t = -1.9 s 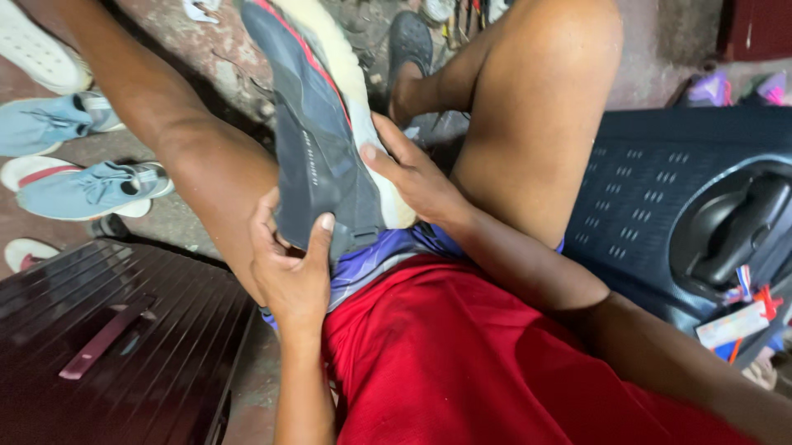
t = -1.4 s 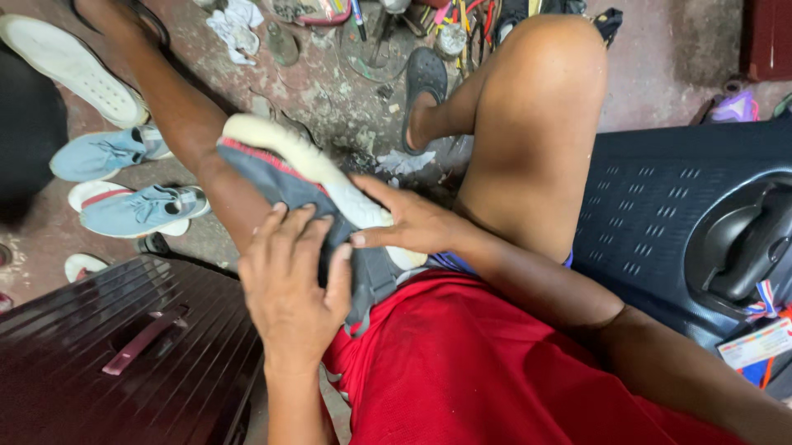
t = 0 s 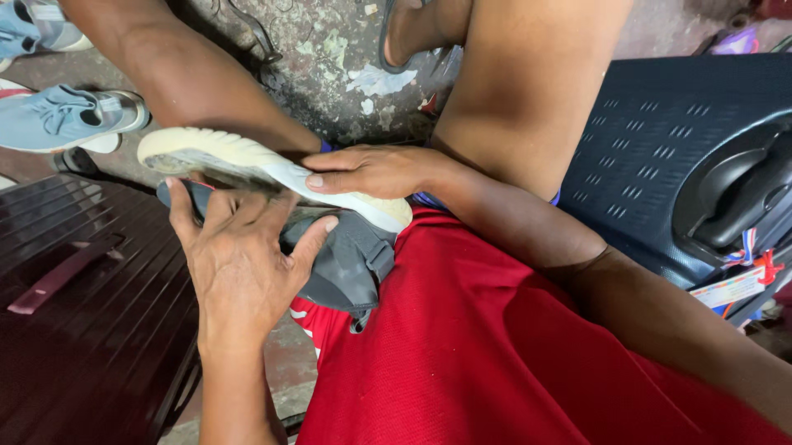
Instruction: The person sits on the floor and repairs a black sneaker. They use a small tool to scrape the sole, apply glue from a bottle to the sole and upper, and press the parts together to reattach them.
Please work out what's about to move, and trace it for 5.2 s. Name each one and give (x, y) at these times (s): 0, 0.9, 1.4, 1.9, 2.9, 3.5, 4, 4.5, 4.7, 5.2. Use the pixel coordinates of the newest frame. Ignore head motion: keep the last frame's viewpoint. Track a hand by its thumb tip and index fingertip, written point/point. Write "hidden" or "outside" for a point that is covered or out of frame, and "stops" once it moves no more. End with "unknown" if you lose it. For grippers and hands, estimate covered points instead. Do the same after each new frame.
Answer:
black sneaker upper with red trim: (316, 253) (296, 240) (305, 223) (277, 258) (220, 107) (280, 71) (268, 71) (250, 73) (237, 77) (257, 135)
white and cream sneaker sole: (275, 171) (269, 166) (283, 136) (268, 168) (291, 44) (345, 60) (339, 65) (372, 78) (361, 51) (350, 118)
left hand: (329, 221)/(295, 192) (367, 228)/(303, 182) (350, 220)/(323, 209) (316, 261)/(289, 245) (310, 217)/(230, 206) (314, 145)/(251, 130) (259, 124)/(222, 123) (299, 135)/(242, 114) (281, 108)/(223, 90) (296, 200)/(179, 177)
right hand: (316, 184)/(311, 162) (335, 192)/(306, 154) (349, 164)/(323, 117) (335, 184)/(308, 152) (337, 102)/(307, 79) (359, 87)/(318, 97) (347, 84)/(314, 99) (417, 29)/(339, 58) (408, 111)/outside (330, 21)/(285, 6)

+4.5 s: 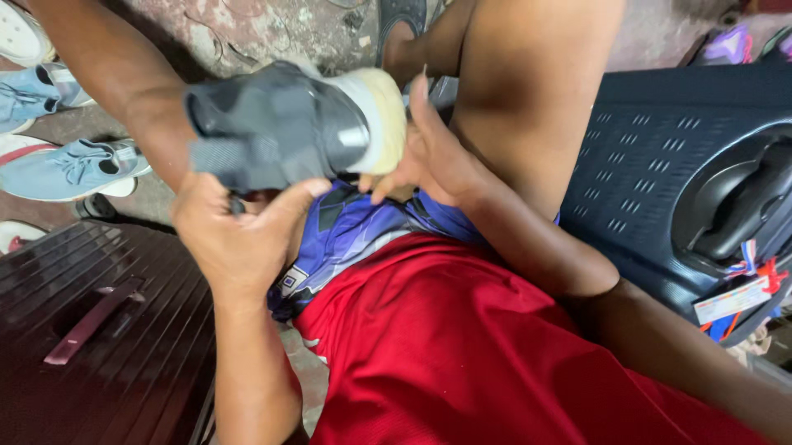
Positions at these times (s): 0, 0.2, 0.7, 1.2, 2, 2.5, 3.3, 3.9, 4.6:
black sneaker upper with red trim: (270, 130) (266, 139) (283, 185) (268, 181) (251, 202) (247, 200) (263, 195) (264, 210) (223, 219)
white and cream sneaker sole: (377, 121) (373, 107) (363, 161) (347, 167) (354, 217) (338, 199) (341, 200) (350, 218) (333, 229)
left hand: (317, 180)/(264, 167) (306, 162)/(254, 151) (321, 240)/(219, 231) (370, 228)/(180, 216) (305, 214)/(248, 192) (276, 216)/(201, 180) (326, 187)/(239, 170) (309, 192)/(267, 186) (270, 226)/(229, 183)
right hand: (416, 77)/(346, 106) (422, 157)/(401, 27) (342, 82)/(297, 69) (328, 88)/(295, 79) (322, 102)/(269, 128) (311, 102)/(267, 116) (308, 121)/(297, 95) (316, 129)/(268, 138) (302, 140)/(263, 152)

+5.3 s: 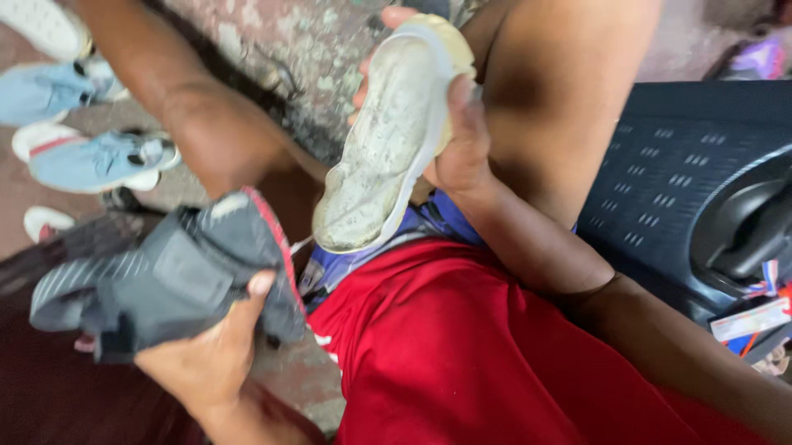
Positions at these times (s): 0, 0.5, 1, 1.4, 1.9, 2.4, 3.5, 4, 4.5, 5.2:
black sneaker upper with red trim: (192, 274) (115, 296) (185, 213) (173, 187) (213, 226) (196, 186) (267, 206) (273, 238) (244, 298) (229, 284)
white and cream sneaker sole: (390, 136) (500, 78) (383, 101) (368, 127) (385, 131) (368, 155) stops
left hand: (267, 274)/(173, 256) (142, 308)/(37, 276) (157, 227)/(127, 173) (193, 185)/(131, 166) (116, 251)/(149, 166) (194, 194)/(138, 157) (213, 192)/(210, 137) (150, 230)/(190, 155) (129, 310)/(162, 211) (189, 269)/(216, 206)
right hand: (473, 96)/(395, 34) (704, 24)/outside (354, 83)/(350, 1) (331, 125)/(321, 79) (358, 162)/(335, 116) (310, 83)/(311, 86) (284, 169)/(298, 185) (359, 103)/(375, 130) (388, 146)/(435, 156) (267, 258)/(232, 238)

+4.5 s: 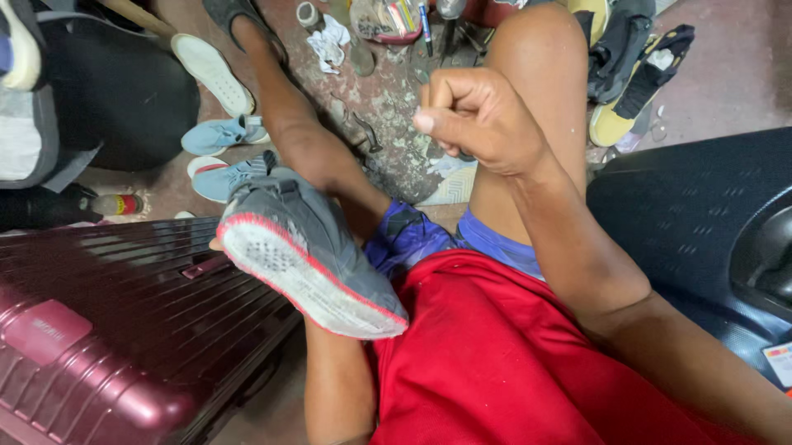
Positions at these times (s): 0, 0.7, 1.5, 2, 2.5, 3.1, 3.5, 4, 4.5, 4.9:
black sneaker upper with red trim: (309, 257) (302, 242) (292, 90) outside outside (322, 16) (328, 6) (342, 12) (347, 24) (348, 28)
left hand: (235, 244)/(271, 181) (278, 222)/(305, 183) (278, 47)/(298, 38) (294, 30)/(268, 4) (292, 10)/(288, 3) (292, 31)/(284, 28) (304, 33)/(297, 29) (319, 37)/(319, 50) (319, 46)/(313, 58) (290, 43)/(290, 53)
right hand: (421, 118)/(456, 132) (332, 188)/(313, 182) (270, 59)/(267, 53) outside outside outside outside outside outside outside

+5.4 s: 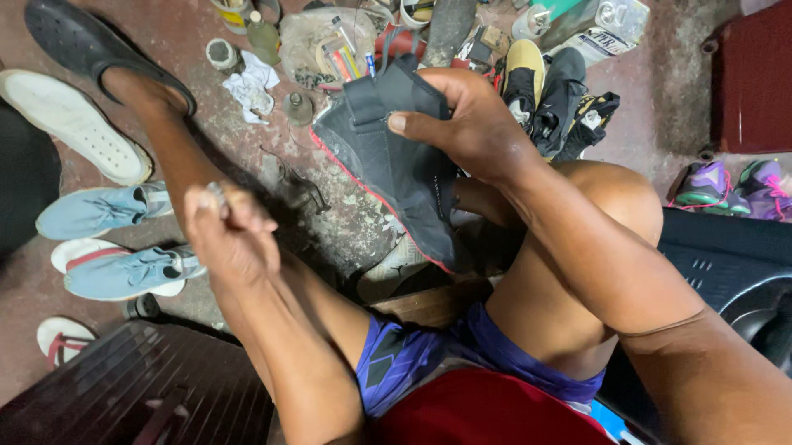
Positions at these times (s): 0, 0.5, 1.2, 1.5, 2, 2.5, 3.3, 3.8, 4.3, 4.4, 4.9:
black sneaker upper with red trim: (390, 158) (363, 154) (357, 129) (371, 119) (412, 96) (352, 144) (364, 240) (382, 236) (378, 247) (380, 249) (403, 306)
left hand: (207, 194)/(218, 209) (338, 194)/(294, 123) (376, 183)/(314, 179) (384, 199)/(295, 162) (252, 164)/(326, 128) (224, 177)/(231, 133) (273, 245)/(297, 169) (258, 219)/(266, 132) (271, 197)/(280, 134) (276, 196)/(284, 142) (294, 198)/(329, 190)
right hand: (391, 124)/(384, 113) (382, 157)/(374, 138) (376, 139)/(371, 98) (390, 100)/(385, 89) (490, 5)/(431, 22) (427, 86)/(420, 44) (353, 236)/(335, 185) (347, 176)/(340, 179) (342, 179)/(335, 140) (340, 177)/(323, 122) (347, 173)/(330, 162)

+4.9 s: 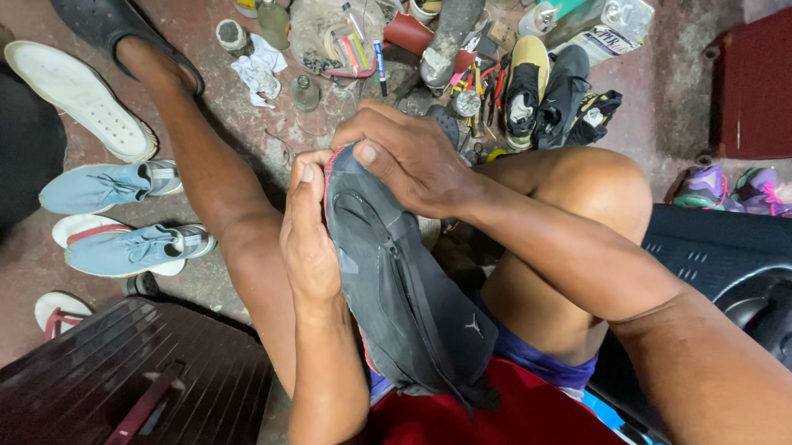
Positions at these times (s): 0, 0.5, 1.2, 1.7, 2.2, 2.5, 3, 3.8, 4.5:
black sneaker upper with red trim: (402, 284) (425, 383) (423, 395) (422, 388) (423, 387) (423, 386) (429, 384) (421, 382) (418, 382)
left hand: (302, 173)/(336, 168) (370, 305)/(354, 261) (347, 312)/(345, 292) (350, 339)/(340, 288) (334, 316)/(341, 279) (333, 309)/(339, 286) (349, 295)/(344, 289) (331, 294)/(329, 307) (335, 306)/(336, 296)
right hand: (356, 148)/(339, 139) (360, 249)/(356, 246) (351, 271)/(340, 278) (348, 323)/(332, 270) (359, 322)/(331, 260) (384, 277)/(336, 266) (376, 285)/(339, 253) (360, 340)/(354, 256) (363, 312)/(351, 288)

